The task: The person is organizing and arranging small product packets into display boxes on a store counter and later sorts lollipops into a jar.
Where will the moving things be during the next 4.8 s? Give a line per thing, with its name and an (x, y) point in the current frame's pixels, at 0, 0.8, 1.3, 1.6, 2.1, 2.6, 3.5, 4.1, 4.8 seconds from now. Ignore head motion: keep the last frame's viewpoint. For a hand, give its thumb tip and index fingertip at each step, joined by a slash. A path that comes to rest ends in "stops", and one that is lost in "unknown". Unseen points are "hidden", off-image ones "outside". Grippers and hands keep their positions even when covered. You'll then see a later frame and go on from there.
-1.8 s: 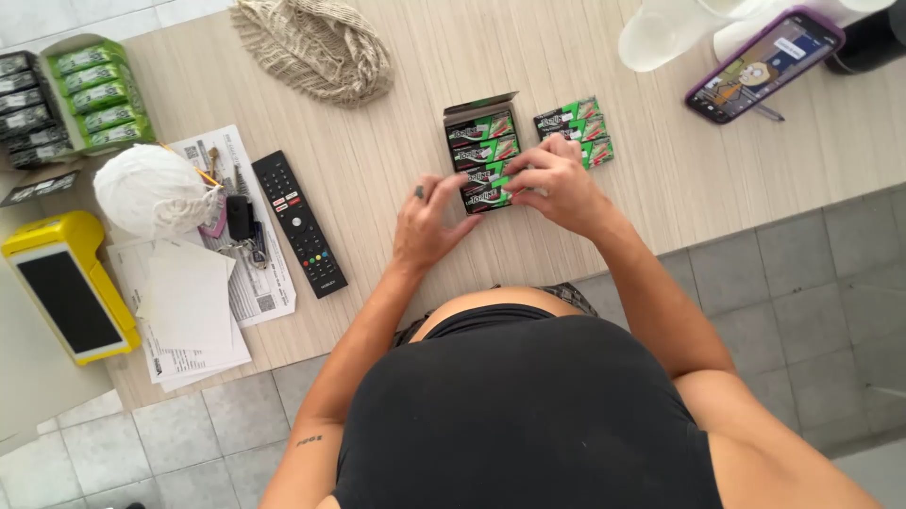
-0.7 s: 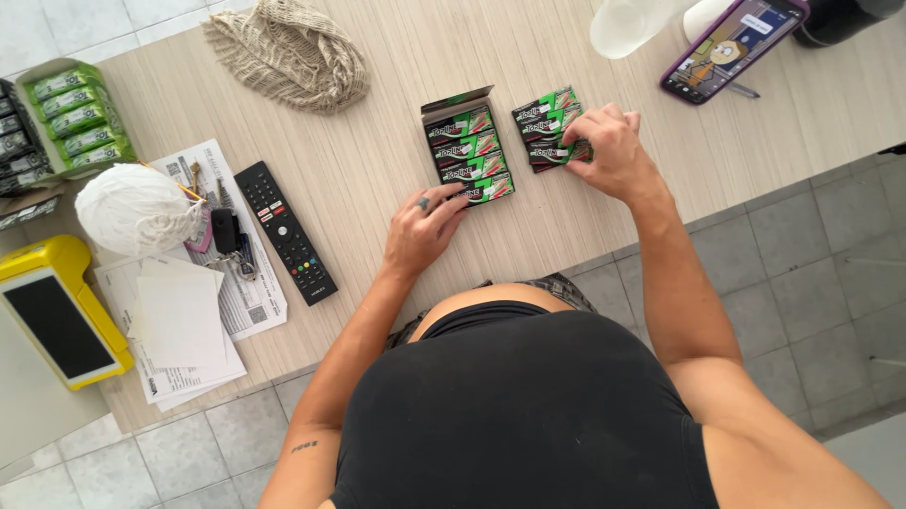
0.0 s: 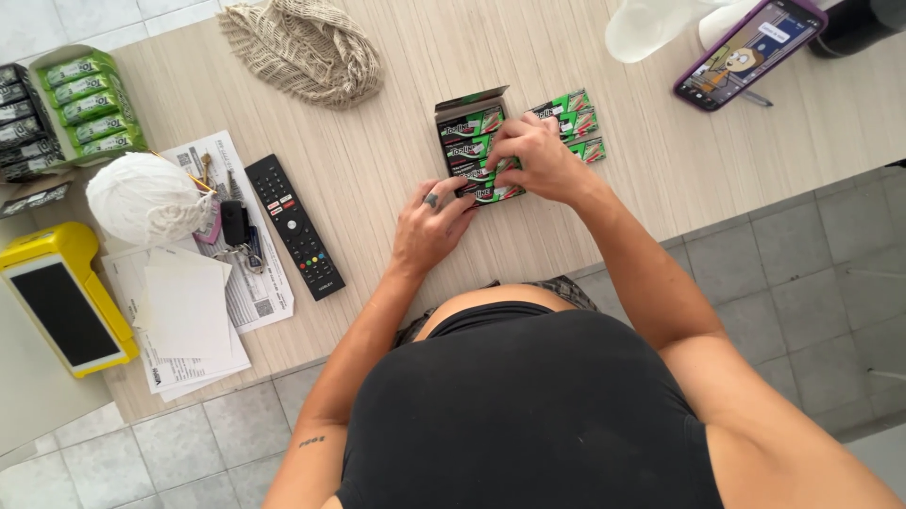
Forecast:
black and green gum pack: (559, 106) (556, 110) (487, 140) (477, 146) stops
black and green gum pack: hidden hidden hidden hidden (555, 109) (521, 110) (473, 126) (478, 118) (478, 118)
black and green gum pack: hidden hidden hidden hidden (564, 131) (564, 131) (564, 131) (567, 126) (483, 163)
left hand: (472, 205)/(473, 200) (472, 206)/(470, 188) (473, 206)/(469, 186) (472, 205)/(469, 185) (474, 206)/(466, 165) (475, 207)/(470, 173) (472, 207)/(470, 174) (468, 201)/(459, 189) (467, 199)/(468, 187)
right hand: (494, 189)/(493, 170) (584, 132)/(566, 111) (498, 145)/(496, 136) (487, 150)/(487, 154) (570, 124)/(563, 91) (526, 117)/(525, 98) (494, 121)/(479, 127) (589, 131)/(594, 124) (517, 171)/(514, 164)

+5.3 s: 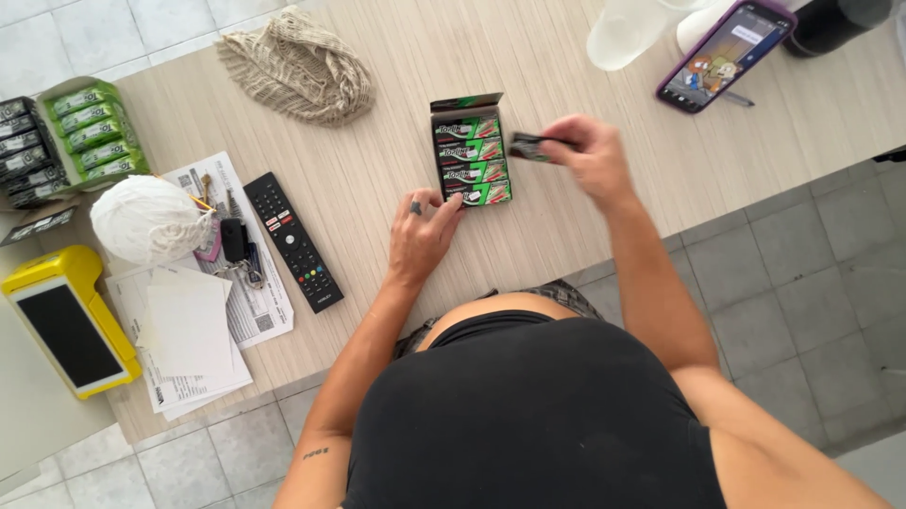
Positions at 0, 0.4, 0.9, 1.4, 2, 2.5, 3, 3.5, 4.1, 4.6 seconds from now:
black and green gum display box: (471, 153) (471, 153) (417, 176) (347, 194) stops
green Topline gum display box: (92, 133) (92, 133) (92, 133) (92, 133) (112, 119) (265, 20) (485, 115) (467, 157) stops
black and green gum pack: (539, 147) (469, 152) (345, 189) stops
left hand: (459, 209)/(457, 199) (462, 206)/(462, 195) (414, 224)/(390, 193) (284, 192)/(272, 185) (153, 101)/(152, 97) (303, 47)/(312, 48) (493, 154)/(496, 158) (435, 162)/(440, 164) (458, 174)/(453, 165) (501, 169)/(493, 160)
right hand: (541, 145)/(546, 133) (474, 166)/(471, 151) (460, 198)/(450, 163) (394, 215)/(378, 183) (478, 198)/(475, 195) (486, 187)/(483, 184) (522, 169)/(520, 172) (524, 212)/(520, 209) (525, 209)/(517, 205) (522, 156)/(523, 142)

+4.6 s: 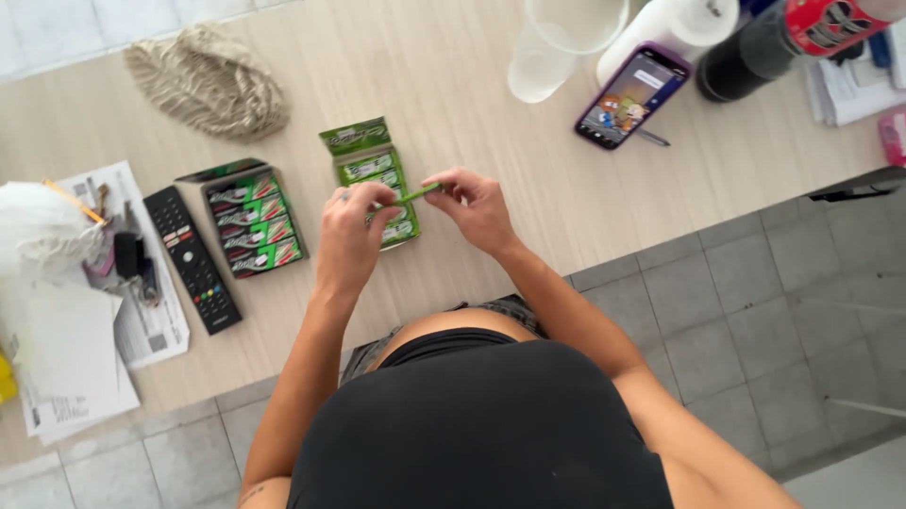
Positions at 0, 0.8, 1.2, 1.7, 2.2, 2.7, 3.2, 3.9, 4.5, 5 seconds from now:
light green gum packet: (415, 195) (447, 155) (447, 155) (447, 155) (447, 155) (447, 155) (447, 155) hidden hidden hidden
light green gum packet: hidden (394, 207) (456, 175) (445, 174) (447, 172) (447, 172) (447, 172) (447, 172) hidden hidden
light green gum packet: hidden hidden hidden (390, 231) (422, 204) (452, 189) stops
light green gum packet: hidden hidden hidden hidden hidden hidden (405, 205) (443, 155) stops
light green gum packet: hidden hidden hidden hidden hidden hidden hidden (377, 181) (449, 171) (447, 173)
left hand: (401, 208)/(392, 199) (382, 217)/(378, 209) (378, 244)/(372, 221) (378, 240)/(371, 230) (403, 226)/(393, 208) (384, 246)/(377, 229) (405, 214)/(392, 204) (367, 196)/(354, 187) (371, 207)/(365, 187) (380, 202)/(371, 196)
right hand: (423, 197)/(424, 184) (416, 208)/(423, 170) (464, 180)/(480, 167) (459, 178)/(458, 176) (438, 204)/(439, 184) (465, 187)/(463, 180) (418, 203)/(418, 193) (460, 151)/(462, 146) (462, 169)/(469, 158) (427, 190)/(433, 172)

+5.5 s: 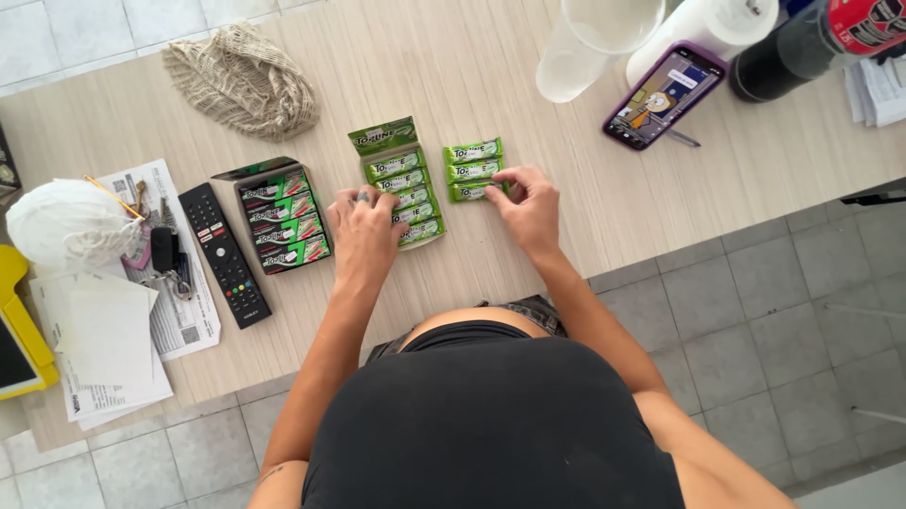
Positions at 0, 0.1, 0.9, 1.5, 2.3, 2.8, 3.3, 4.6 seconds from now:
light green gum packet: hidden hidden hidden (402, 165) (418, 175) (443, 201) (476, 172) (473, 169)
left hand: (403, 230)/(396, 208) (405, 231)/(397, 211) (393, 185)/(388, 167) (389, 176)/(389, 174) (417, 193)/(418, 186) (424, 212)/(427, 197) (389, 196)/(391, 180) (400, 229)/(392, 212)
right hand: (486, 191)/(493, 179) (485, 193)/(493, 182) (479, 157)/(483, 137) (480, 141)/(489, 127) (434, 171)/(418, 150) (451, 211)/(447, 195) (469, 182)/(473, 180) (497, 183)/(499, 174)

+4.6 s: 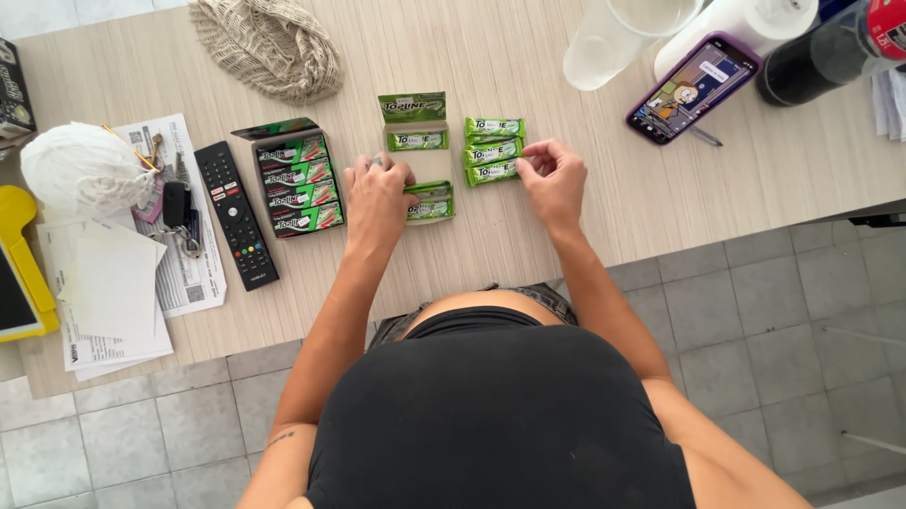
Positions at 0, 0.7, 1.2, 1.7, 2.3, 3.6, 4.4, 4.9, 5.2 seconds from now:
green Topline gum display box: (419, 167) (419, 167) (419, 167) (419, 167) (406, 170) (410, 167) (410, 167) (410, 167) (412, 142)
light green gum packet: (428, 189) (443, 175) (494, 124) stops
light green gum packet: hidden (443, 183) (465, 166) (494, 146) stops
light green gum packet: hidden hidden hidden hidden hidden (426, 174) (391, 212) (403, 196) (408, 182)
left hand: (414, 205)/(408, 187) (446, 195)/(430, 176) (455, 177)/(450, 154) (479, 148)/(476, 143) (391, 159)/(385, 140) (413, 185)/(404, 177) (376, 204)/(371, 192) (400, 222)/(387, 180) (396, 204)/(389, 178)
right hand: (517, 165)/(520, 156) (464, 183)/(471, 172) (513, 117)/(521, 107) (524, 115)/(529, 110) (542, 110)/(542, 109) (464, 173)/(468, 161) (405, 212)/(407, 196) (417, 196)/(417, 195) (422, 174)/(419, 175)

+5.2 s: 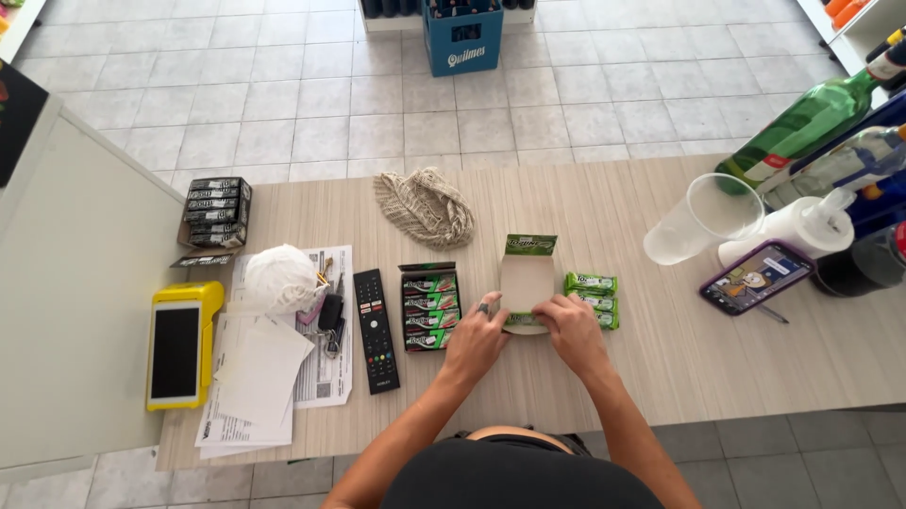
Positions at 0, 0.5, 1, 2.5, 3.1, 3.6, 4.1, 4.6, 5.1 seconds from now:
light green gum packet: (522, 320) (522, 331) (538, 343) stops
light green gum packet: hidden hidden (594, 300) (536, 323) stops
light green gum packet: hidden hidden hidden hidden (588, 304) (530, 309) stops
left hand: (508, 336)/(506, 314) (512, 332)/(512, 334) (530, 344)/(521, 349) (534, 346)/(530, 347) (534, 346)/(535, 337) (534, 345)/(537, 337) (535, 349)/(536, 323) stops
right hand: (537, 315)/(533, 315) (533, 327)/(531, 328) (606, 304)/(604, 295) (548, 308)/(551, 311) (595, 320)/(597, 309) (537, 309)/(535, 308) (589, 312)/(587, 299) (590, 325)/(588, 302) (590, 309)/(595, 298)

